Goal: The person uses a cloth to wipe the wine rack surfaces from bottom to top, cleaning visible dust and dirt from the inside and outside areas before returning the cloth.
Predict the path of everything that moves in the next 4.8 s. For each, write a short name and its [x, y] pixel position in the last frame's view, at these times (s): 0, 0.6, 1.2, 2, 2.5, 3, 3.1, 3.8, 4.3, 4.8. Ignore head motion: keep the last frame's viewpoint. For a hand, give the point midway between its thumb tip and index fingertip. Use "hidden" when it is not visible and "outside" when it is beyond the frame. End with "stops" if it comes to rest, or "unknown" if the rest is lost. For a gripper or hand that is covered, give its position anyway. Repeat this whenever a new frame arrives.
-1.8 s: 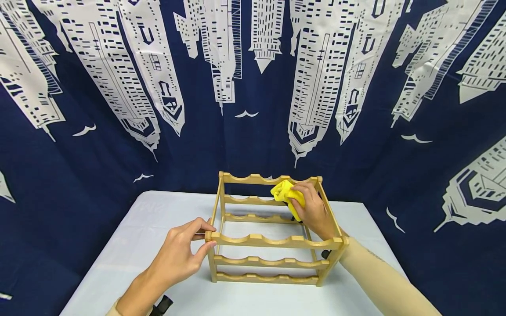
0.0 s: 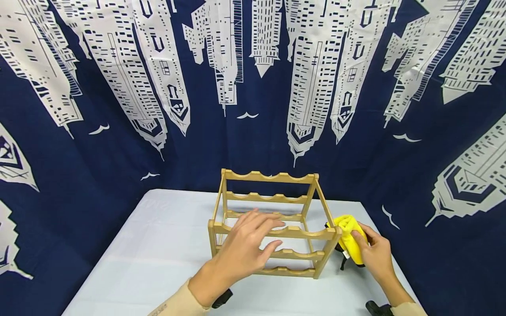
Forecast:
wooden wine rack: [271, 225] [267, 223] [252, 217] stops
yellow cloth with black trim: [349, 238] [347, 244] [326, 247] [305, 255] [298, 264] [294, 286] [294, 286] [302, 256] [317, 257] [327, 255]
left hand: [287, 233] [300, 232] [270, 224] [297, 229] [298, 229] [297, 228] [297, 229] [296, 228] [301, 231] [308, 233]
right hand: [358, 227] [359, 232] [340, 235] [311, 243] [301, 256] [295, 276] [295, 277] [307, 247] [323, 248] [335, 247]

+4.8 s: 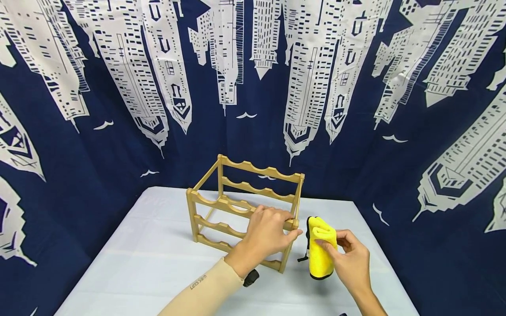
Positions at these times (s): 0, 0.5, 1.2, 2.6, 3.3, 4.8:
wooden wine rack: [248, 212] [246, 213] [246, 214] [269, 216] [274, 213] [274, 214]
yellow cloth with black trim: [321, 247] [320, 250] [314, 252] [285, 259] [257, 248] [243, 267]
left hand: [303, 225] [297, 230] [283, 237] [250, 234] [249, 228] [247, 227]
right hand: [328, 239] [326, 242] [320, 245] [288, 254] [260, 240] [244, 259]

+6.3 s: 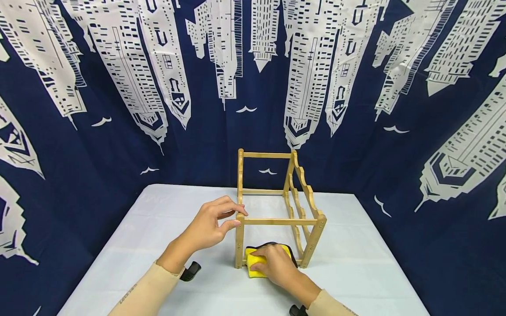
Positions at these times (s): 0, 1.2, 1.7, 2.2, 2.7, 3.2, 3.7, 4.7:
yellow cloth with black trim: [260, 262] [254, 263] [257, 259] [275, 241] [289, 192] [274, 221] [262, 227] [294, 224]
right hand: [256, 263] [251, 260] [258, 256] [281, 236] [298, 194] [275, 217] [259, 223] [293, 224]

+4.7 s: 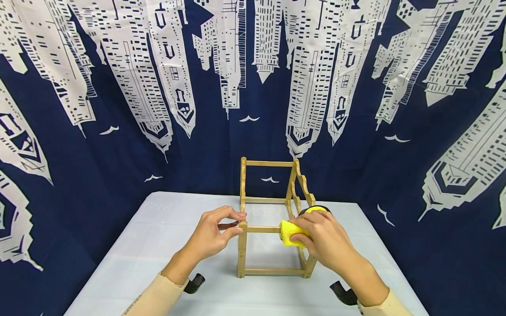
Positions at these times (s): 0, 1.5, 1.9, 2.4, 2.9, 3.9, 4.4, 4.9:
yellow cloth with black trim: [296, 231] [260, 231] [275, 220] [322, 209] [349, 220] [324, 249] [313, 272] [310, 286]
right hand: [295, 231] [260, 231] [282, 218] [329, 206] [359, 212] [331, 232] [316, 256] [309, 274]

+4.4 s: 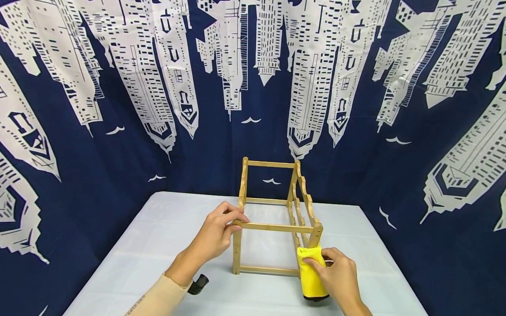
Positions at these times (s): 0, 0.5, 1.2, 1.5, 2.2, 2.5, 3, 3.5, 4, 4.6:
wooden wine rack: [275, 215] [276, 215] [276, 214] [276, 214] [276, 215] [276, 215] [276, 215] [276, 215] [273, 216] [261, 218]
yellow cloth with black trim: [312, 272] [310, 287] [313, 278] [319, 254] [328, 240] [340, 241] [344, 245] [340, 251] [339, 254] [325, 257]
left hand: [250, 226] [250, 226] [250, 227] [250, 227] [251, 226] [259, 221] [310, 226] [328, 226] [322, 228] [297, 237]
right hand: [315, 257] [309, 275] [314, 262] [324, 242] [333, 226] [347, 227] [351, 233] [346, 238] [344, 241] [328, 246]

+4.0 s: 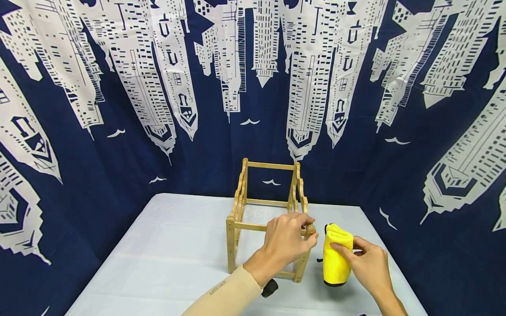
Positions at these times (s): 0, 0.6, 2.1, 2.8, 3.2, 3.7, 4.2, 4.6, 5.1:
wooden wine rack: [270, 217] [258, 219] [272, 218] [276, 219] stops
yellow cloth with black trim: [338, 255] [323, 258] [296, 262] [278, 258] [248, 261] [234, 262] [240, 264] [252, 262] [271, 262]
left hand: [320, 229] [294, 238] [242, 225] [242, 221] stops
right hand: [342, 242] [327, 247] [299, 256] [281, 256] [255, 260] [237, 261] [243, 265] [254, 263] [275, 262]

